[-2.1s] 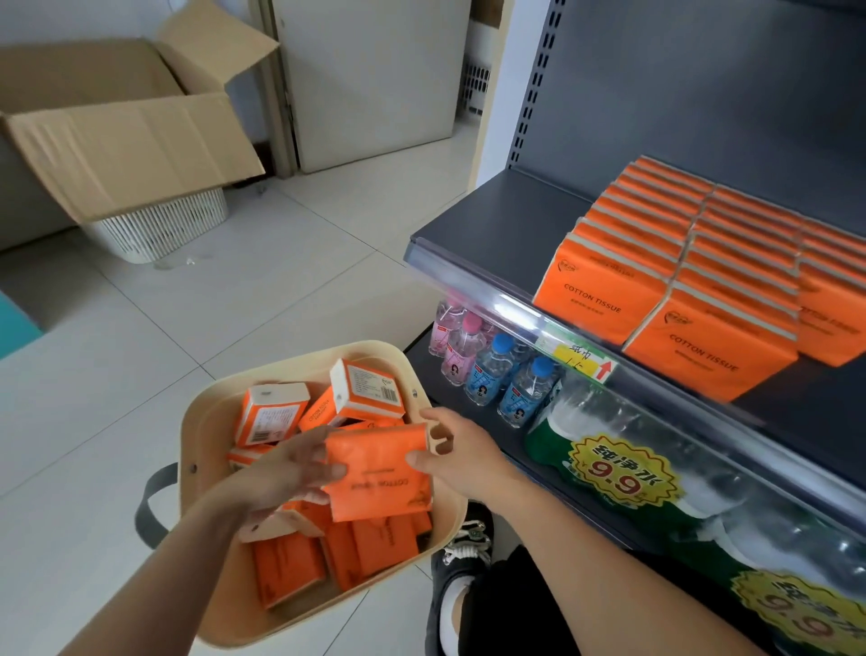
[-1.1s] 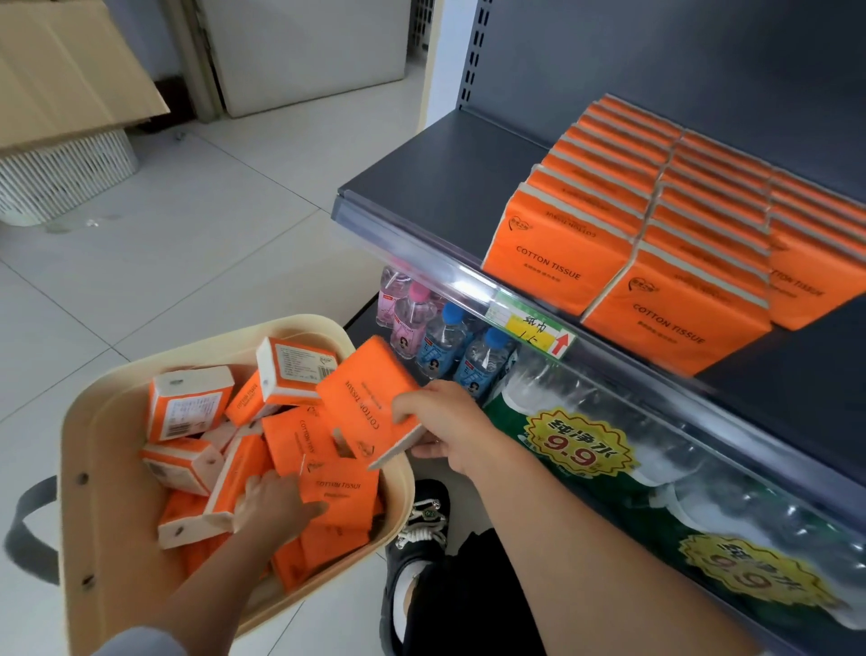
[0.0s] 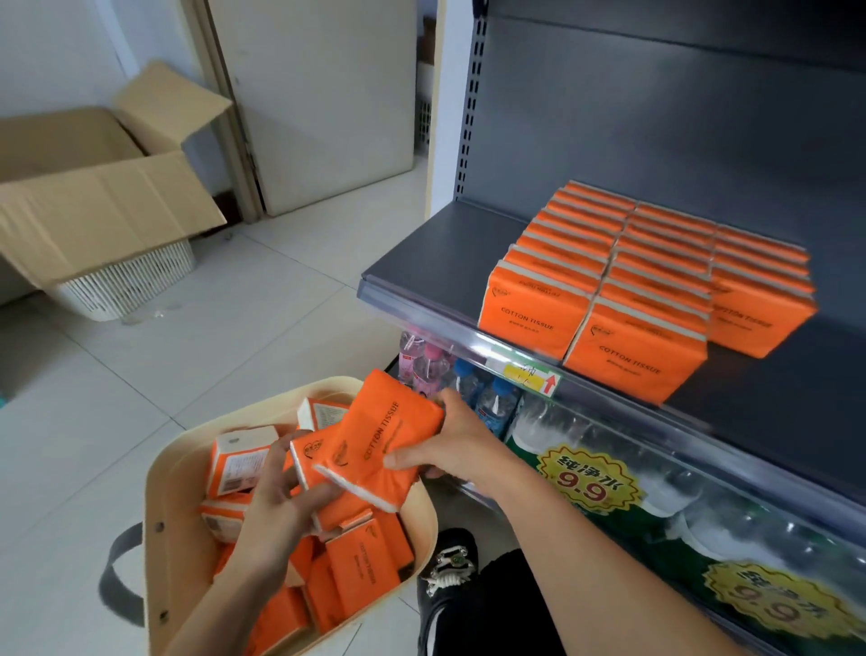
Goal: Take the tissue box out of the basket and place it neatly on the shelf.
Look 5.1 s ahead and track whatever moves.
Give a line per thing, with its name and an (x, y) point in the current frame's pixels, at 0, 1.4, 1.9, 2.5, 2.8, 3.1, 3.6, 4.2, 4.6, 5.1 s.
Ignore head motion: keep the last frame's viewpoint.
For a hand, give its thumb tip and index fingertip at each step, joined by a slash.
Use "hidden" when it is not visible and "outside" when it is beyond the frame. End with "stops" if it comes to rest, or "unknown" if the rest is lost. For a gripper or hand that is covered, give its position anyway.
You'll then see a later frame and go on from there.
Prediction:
orange tissue pack: (379, 440) outside (758, 348) (749, 332) (768, 310) stops
orange tissue pack: (325, 484) (709, 422) (763, 437) (764, 425) (770, 397) (798, 369) (747, 358) (738, 350) stops
left hand: (350, 478)/(322, 436) (686, 429)/(698, 368) (735, 444)/(742, 381) (739, 433)/(749, 372) (732, 406)/(751, 342) (722, 376)/(733, 302) (657, 380)/(681, 332) (655, 379)/(683, 328) (617, 404)/(649, 347) (410, 488)/(428, 427)
right hand: (381, 467)/(414, 403) outside (793, 359)/(821, 324) (781, 338)/(821, 302) (848, 372)/(846, 354) (853, 378)/outside (790, 365)/(808, 331) (779, 355)/(806, 321) (746, 390)/(772, 356) (516, 464)/(517, 429)

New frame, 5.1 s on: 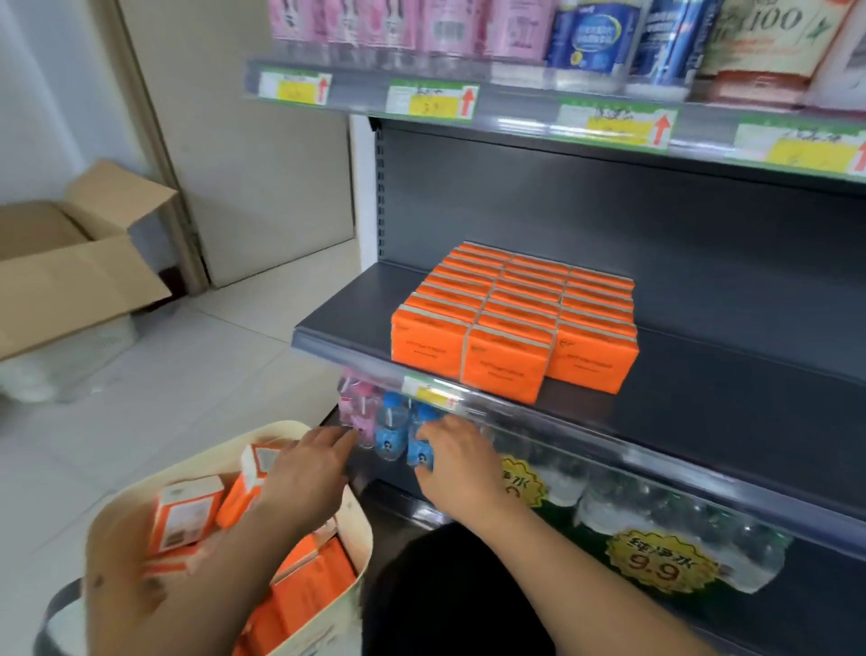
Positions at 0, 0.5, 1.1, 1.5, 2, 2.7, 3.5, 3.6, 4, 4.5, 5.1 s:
orange tissue pack: hidden (233, 565) (234, 565) (250, 547) (284, 534) (284, 525) (305, 471) (305, 465) (338, 423) (488, 396) (614, 374)
orange tissue pack: (187, 514) (187, 514) (187, 514) (187, 514) (187, 514) (210, 549) (254, 466) (252, 447) (270, 411) (384, 379) (530, 402)
left hand: (338, 496)/(352, 443) (223, 577)/(234, 530) (246, 602)/(241, 579) (226, 542)/(212, 535) (198, 571)/(192, 525) (213, 501)/(207, 504) (244, 491)/(245, 473) (235, 452)/(239, 467) (255, 425)/(250, 410) (370, 392)/(353, 367) (511, 405)/(506, 371)
right hand: (418, 458)/(420, 431) (327, 515)/(321, 490) (295, 541)/(297, 516) (260, 518)/(282, 474) (285, 507)/(298, 483) (286, 498)/(298, 480) (307, 452)/(322, 427) (312, 445)/(327, 419) (346, 407)/(358, 385) (502, 391)/(515, 363) (637, 372)/(647, 348)

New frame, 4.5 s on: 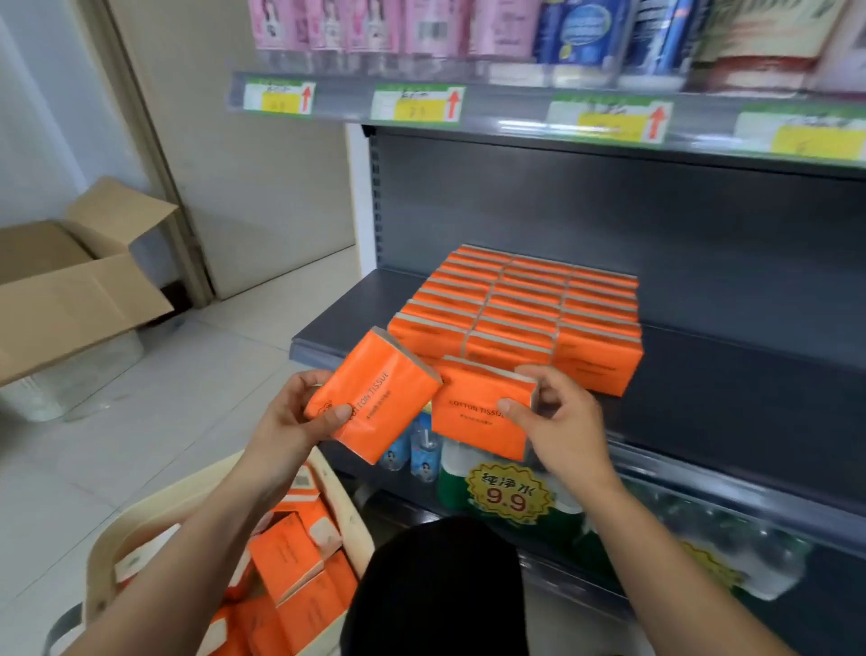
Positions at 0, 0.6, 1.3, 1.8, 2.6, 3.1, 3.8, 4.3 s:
orange tissue pack: (483, 407) (615, 377) (594, 371) (596, 349) stops
orange tissue pack: (375, 394) (522, 413) (542, 425) (596, 385) (584, 389) (585, 390) (580, 390) (589, 396)
left hand: (359, 409)/(343, 382) (506, 416)/(501, 381) (525, 419)/(529, 384) (527, 393)/(524, 330) (516, 396)/(523, 333) (516, 394)/(523, 334) (518, 398)/(526, 334) (474, 421)/(483, 360)
right hand: (498, 401)/(510, 371) (639, 375)/(649, 349) (608, 363)/(629, 335) (617, 385)/(625, 351) (611, 401)/(607, 362) (604, 402)/(603, 367) (588, 407)/(598, 357) (524, 453)/(522, 411)

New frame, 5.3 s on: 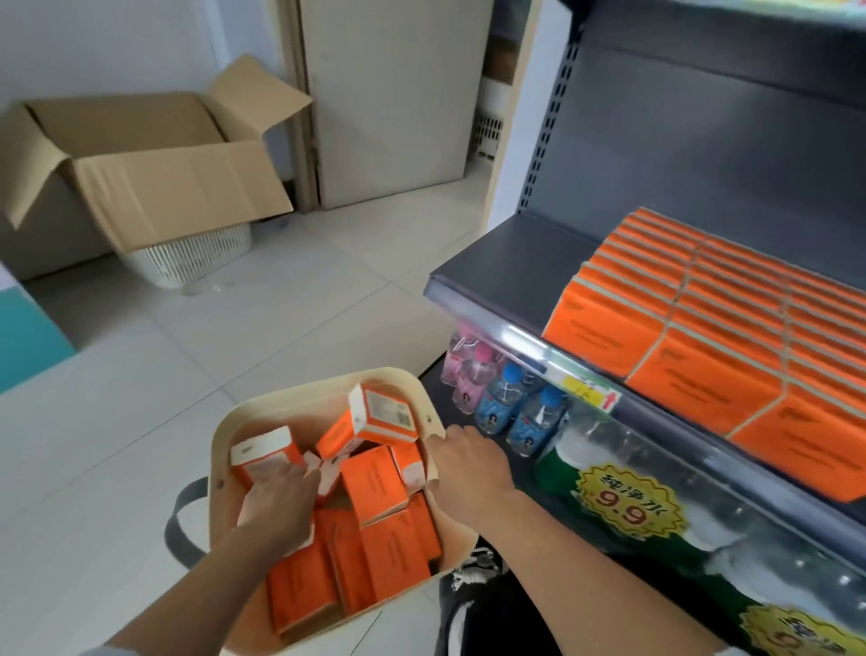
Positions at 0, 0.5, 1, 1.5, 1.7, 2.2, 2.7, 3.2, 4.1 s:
orange tissue pack: (265, 454) (289, 455) (371, 457) (387, 445) (385, 438) (383, 433) (401, 410) (435, 420) (542, 366)
orange tissue pack: hidden (299, 509) (299, 509) (299, 509) (303, 517) (304, 507) (328, 461) (365, 446) (484, 430)
left hand: (312, 505)/(321, 462) (273, 470)/(269, 423) (335, 479)/(332, 467) (305, 486)/(327, 456) (295, 538)/(304, 497) (301, 544)/(310, 514) (315, 470)/(291, 426) (340, 461)/(355, 425) (447, 417)/(420, 366)
right hand: (432, 470)/(433, 442) (388, 475)/(392, 450) (396, 422)/(393, 440) (395, 432)/(410, 410) (396, 429)/(411, 398) (395, 426)/(408, 401) (414, 402)/(429, 388) (450, 411)/(464, 397) (558, 365)/(591, 332)

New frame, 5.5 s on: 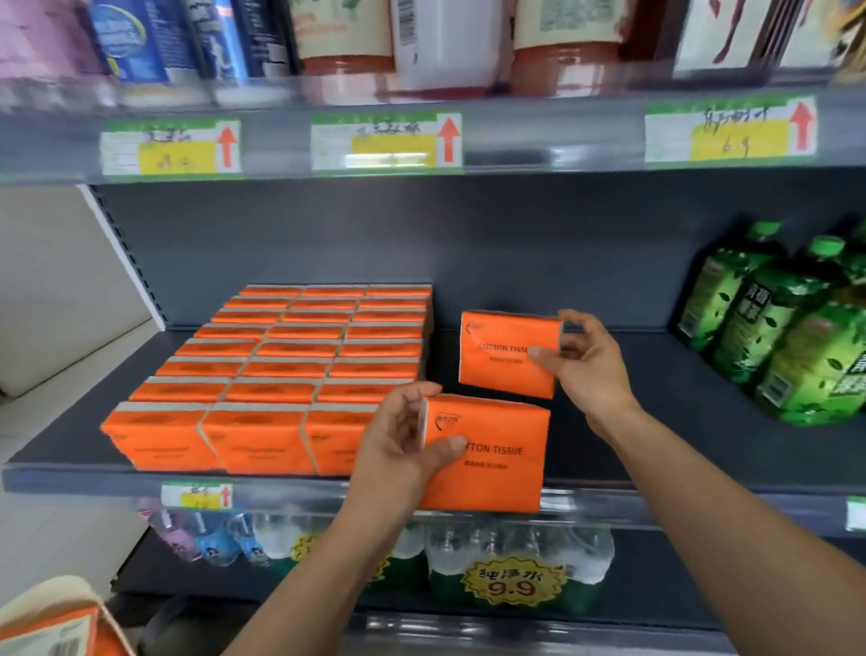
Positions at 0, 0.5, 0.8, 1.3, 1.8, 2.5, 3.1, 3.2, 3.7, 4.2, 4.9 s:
orange tissue pack: (509, 354) (506, 350) (499, 331) (489, 315) (488, 309) (488, 296) stops
orange tissue pack: (483, 453) (516, 412) (510, 405) (504, 401) (499, 395) (498, 363) (489, 332) stops
left hand: (462, 440)/(444, 395) (498, 402)/(485, 365) (495, 394)/(482, 360) (487, 391)/(475, 356) (483, 385)/(472, 352) (479, 351)/(468, 314) (436, 376)/(425, 322) (437, 375)/(426, 321) (439, 375)/(424, 323) (417, 396)/(399, 353) outside/(58, 599)
right hand: (530, 346)/(554, 312) (525, 344)/(541, 317) (517, 331)/(528, 303) (508, 315)/(521, 286) (509, 308)/(522, 280) (528, 346)/(523, 324) (513, 317)/(512, 297) (516, 314)/(514, 295) (513, 315)/(513, 291) (490, 376)/(495, 348) (263, 585)/(270, 539)

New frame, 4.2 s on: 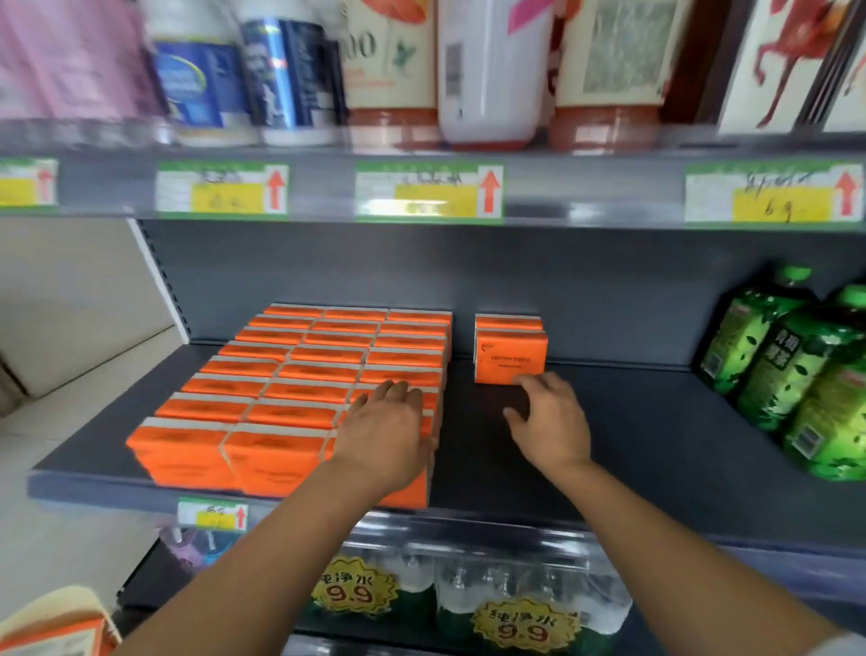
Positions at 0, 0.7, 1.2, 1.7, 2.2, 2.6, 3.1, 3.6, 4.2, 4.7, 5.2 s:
orange tissue pack: hidden hidden outside outside outside outside outside outside outside (50, 626) (283, 487)
orange tissue pack: hidden hidden outside outside outside outside outside outside outside outside (155, 627)
left hand: (437, 429)/(421, 383) outside/(75, 616) outside unknown
right hand: (509, 410)/(515, 381) (276, 616)/(284, 567) outside outside outside outside outside outside/(110, 632) outside/(117, 637) (110, 594)/(132, 539) (338, 457)/(352, 397)

